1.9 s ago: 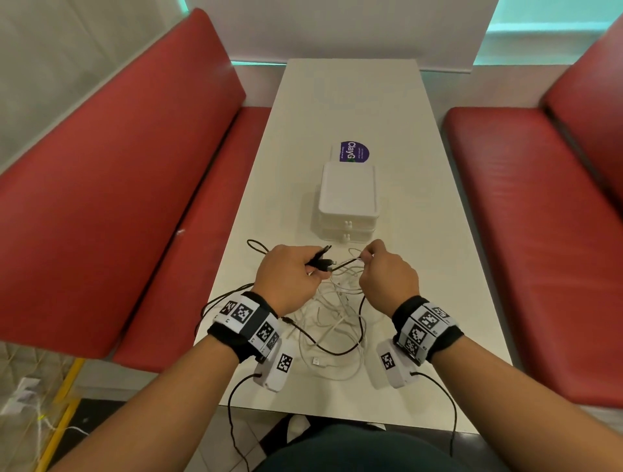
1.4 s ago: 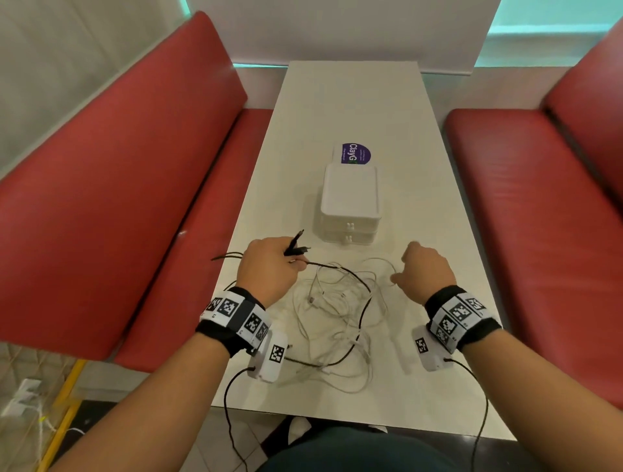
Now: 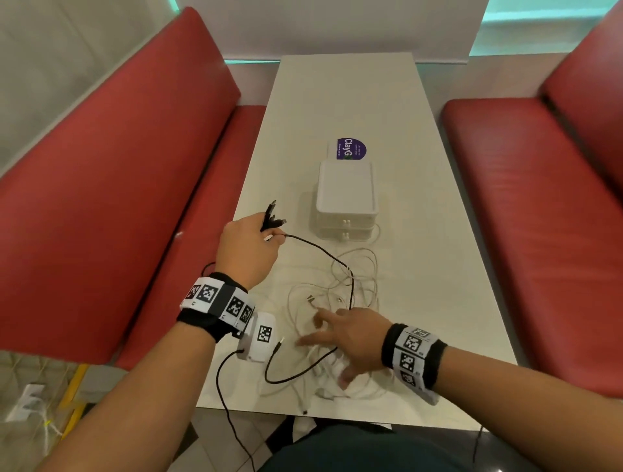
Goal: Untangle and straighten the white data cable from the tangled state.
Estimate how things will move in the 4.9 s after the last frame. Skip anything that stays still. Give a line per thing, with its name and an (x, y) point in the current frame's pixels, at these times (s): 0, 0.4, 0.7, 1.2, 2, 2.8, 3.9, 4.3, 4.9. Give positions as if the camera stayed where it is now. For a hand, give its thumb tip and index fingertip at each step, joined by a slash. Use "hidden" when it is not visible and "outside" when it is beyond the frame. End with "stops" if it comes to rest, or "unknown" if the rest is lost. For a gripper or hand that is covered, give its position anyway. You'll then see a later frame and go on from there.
bunch of mostly black cables: (272, 222) (266, 257) (289, 254) (276, 249) (271, 243) (233, 247) (299, 253) (252, 249) (293, 245)
tangled white data cable: (336, 321) (371, 270) (351, 272) (393, 273) (388, 276) (371, 278) (373, 272) (355, 274) (345, 291)
left hand: (280, 235)/(281, 234) (270, 276)/(270, 271) (293, 273)/(293, 271) (289, 263)/(284, 266) (288, 256)/(284, 256) (243, 261)/(237, 267) (295, 257)/(300, 261) (244, 258)/(252, 257) (311, 251)/(302, 254)
right hand: (342, 385)/(302, 341) (422, 275)/(394, 279) (379, 257)/(358, 253) (354, 257)/(339, 254) (330, 270)/(343, 279) (351, 254)/(362, 265) (366, 277)/(343, 274) (359, 260)/(357, 272) (336, 266)/(346, 278)

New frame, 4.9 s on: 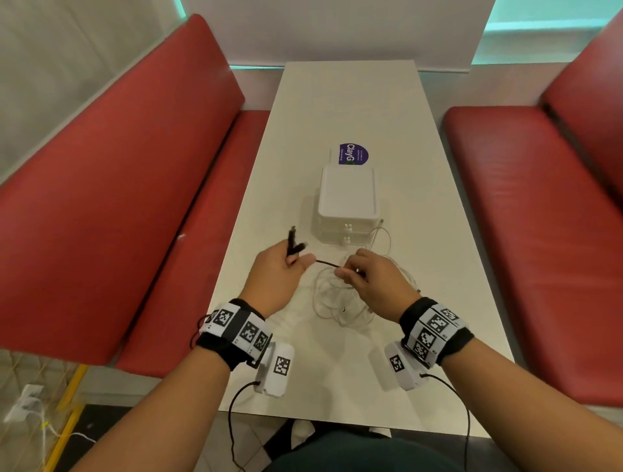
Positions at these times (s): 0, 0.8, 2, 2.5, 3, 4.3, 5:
bunch of mostly black cables: (295, 248) (268, 255) (290, 272) (280, 274) (289, 263) (300, 231) (280, 234)
tangled white data cable: (346, 294) (346, 294) (363, 280) (346, 293) (348, 294) (345, 316) (339, 299)
left hand: (313, 254)/(304, 257) (257, 269)/(263, 265) (291, 282)/(285, 278) (283, 280)/(276, 280) (292, 267)/(289, 279) (304, 234)/(317, 242) (304, 240)/(284, 247)
right hand: (337, 269)/(347, 282) (349, 264)/(351, 269) (341, 324)/(335, 321) (404, 283)/(409, 286) (400, 270)/(404, 271) (317, 288)/(314, 270) (336, 260)/(345, 274)

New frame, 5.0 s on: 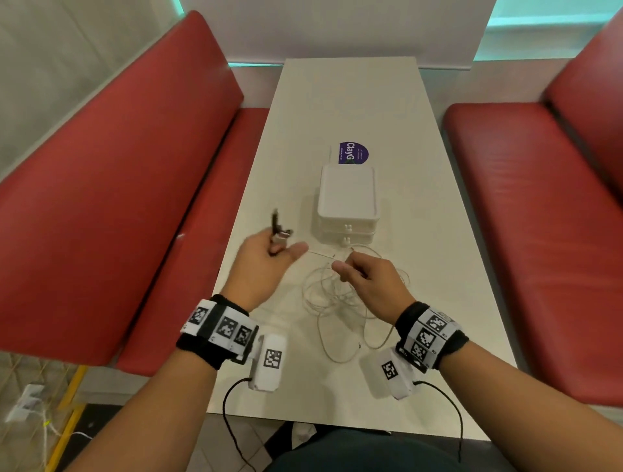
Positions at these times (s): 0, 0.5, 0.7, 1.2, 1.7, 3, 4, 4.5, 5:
bunch of mostly black cables: (278, 236) (276, 255) (302, 260) (292, 259) (315, 263) (305, 262) (286, 275) (275, 248) (304, 255)
tangled white data cable: (339, 302) (339, 304) (338, 315) (334, 306) (337, 319) (340, 319) (346, 306) (352, 303) (341, 321)
left hand: (303, 242)/(282, 250) (275, 280)/(267, 265) (320, 268)/(311, 277) (288, 271)/(284, 261) (319, 277)/(320, 276) (311, 275)/(314, 271) (295, 283)/(298, 285) (275, 255)/(288, 263) (309, 261)/(324, 275)
right hand: (335, 262)/(345, 276) (337, 272)/(342, 275) (321, 263)/(321, 266) (341, 266)/(341, 279) (324, 275)/(350, 288) (321, 280)/(313, 285) (367, 272)/(370, 263) (387, 224)/(385, 218) (337, 269)/(335, 264)

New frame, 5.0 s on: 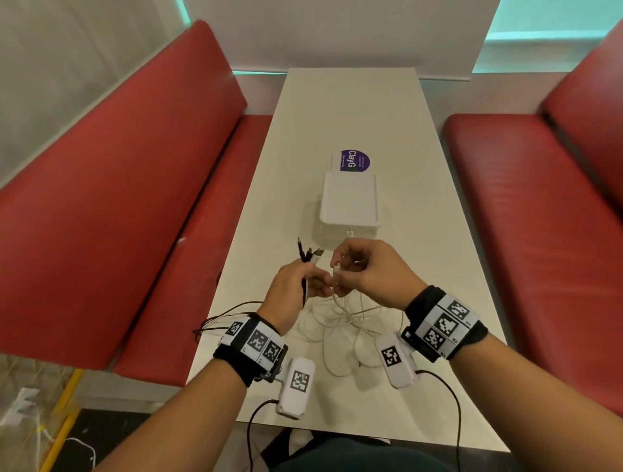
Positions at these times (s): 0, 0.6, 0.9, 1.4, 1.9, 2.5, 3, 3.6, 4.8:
bunch of mostly black cables: (307, 260) (324, 258) (317, 249) (294, 234) (319, 245) (334, 258) (283, 222) (257, 250) (259, 253)
left hand: (311, 266)/(326, 280) (326, 267)/(337, 275) (322, 254)/(329, 274) (305, 238)/(316, 242) (320, 255)/(339, 265) (335, 261)/(344, 277) (292, 222)/(300, 239) (284, 266)/(253, 269) (260, 265)/(252, 266)
right hand: (339, 275)/(338, 269) (346, 253)/(339, 258) (340, 243)/(348, 242) (318, 283)/(325, 303) (353, 266)/(340, 250) (326, 235)/(329, 243) (314, 285)/(319, 289) (350, 274)/(357, 292) (357, 251)/(355, 260)

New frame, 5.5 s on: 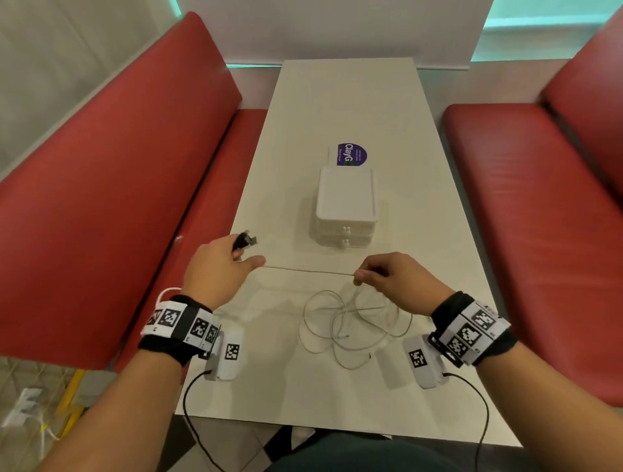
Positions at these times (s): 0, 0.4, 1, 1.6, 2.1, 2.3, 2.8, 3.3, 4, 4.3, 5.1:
bunch of mostly black cables: (242, 241) (158, 222) (282, 246) (313, 243) (318, 254) (323, 255) (308, 244) (301, 233) (305, 259) (278, 255) (276, 240)
tangled white data cable: (346, 323) (348, 320) (357, 303) (354, 313) (345, 324) (343, 326) (346, 325) (348, 328) (359, 318) (362, 313) (358, 312)
left hand: (264, 257)/(251, 256) (146, 233)/(141, 230) (288, 262)/(282, 266) (312, 252)/(326, 258) (315, 261)/(327, 272) (327, 258)/(335, 278) (313, 252)/(325, 262) (311, 241)/(310, 247) (326, 279)/(306, 278) (297, 273)/(281, 276) (291, 247)/(284, 256)
right hand: (357, 271)/(361, 284) (346, 344)/(348, 338) (366, 274)/(367, 270) (339, 269)/(338, 266) (340, 253)/(334, 248) (343, 248)/(332, 246) (328, 245)/(339, 241) (312, 283)/(327, 294) (339, 274)/(362, 287) (352, 260)/(351, 266) (346, 252)/(347, 261)

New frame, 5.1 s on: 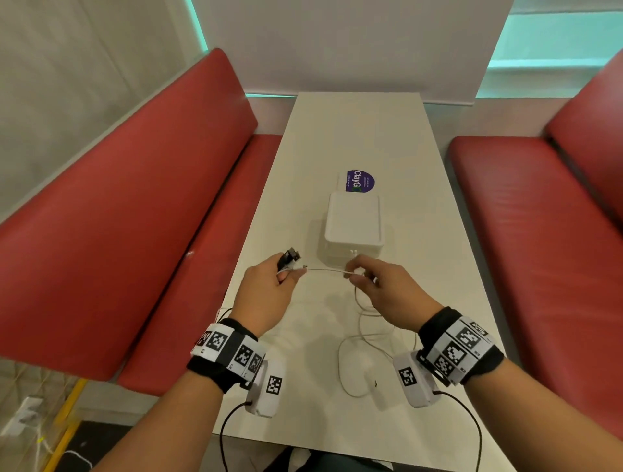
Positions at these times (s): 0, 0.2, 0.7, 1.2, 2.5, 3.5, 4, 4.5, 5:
bunch of mostly black cables: (287, 260) (275, 263) (263, 277) (320, 268) (260, 231) (313, 270) (282, 278) (280, 313) (343, 293)
tangled white data cable: (362, 333) (371, 342) (366, 335) (352, 348) (356, 341) (366, 346) stops
left hand: (301, 267)/(294, 275) (289, 269)/(282, 279) (261, 283)/(257, 287) (331, 281)/(325, 291) (290, 241)/(271, 245) (322, 277)/(318, 289) (190, 304)/(173, 320) (196, 353)/(210, 290) (340, 308)/(348, 304)
right hand: (353, 274)/(353, 283) (359, 267)/(365, 286) (371, 254)/(364, 267) (329, 287)/(329, 296) (298, 291)/(300, 262) (328, 261)/(327, 256) (370, 252)/(369, 249) (359, 284)/(357, 283) (338, 301)/(332, 294)

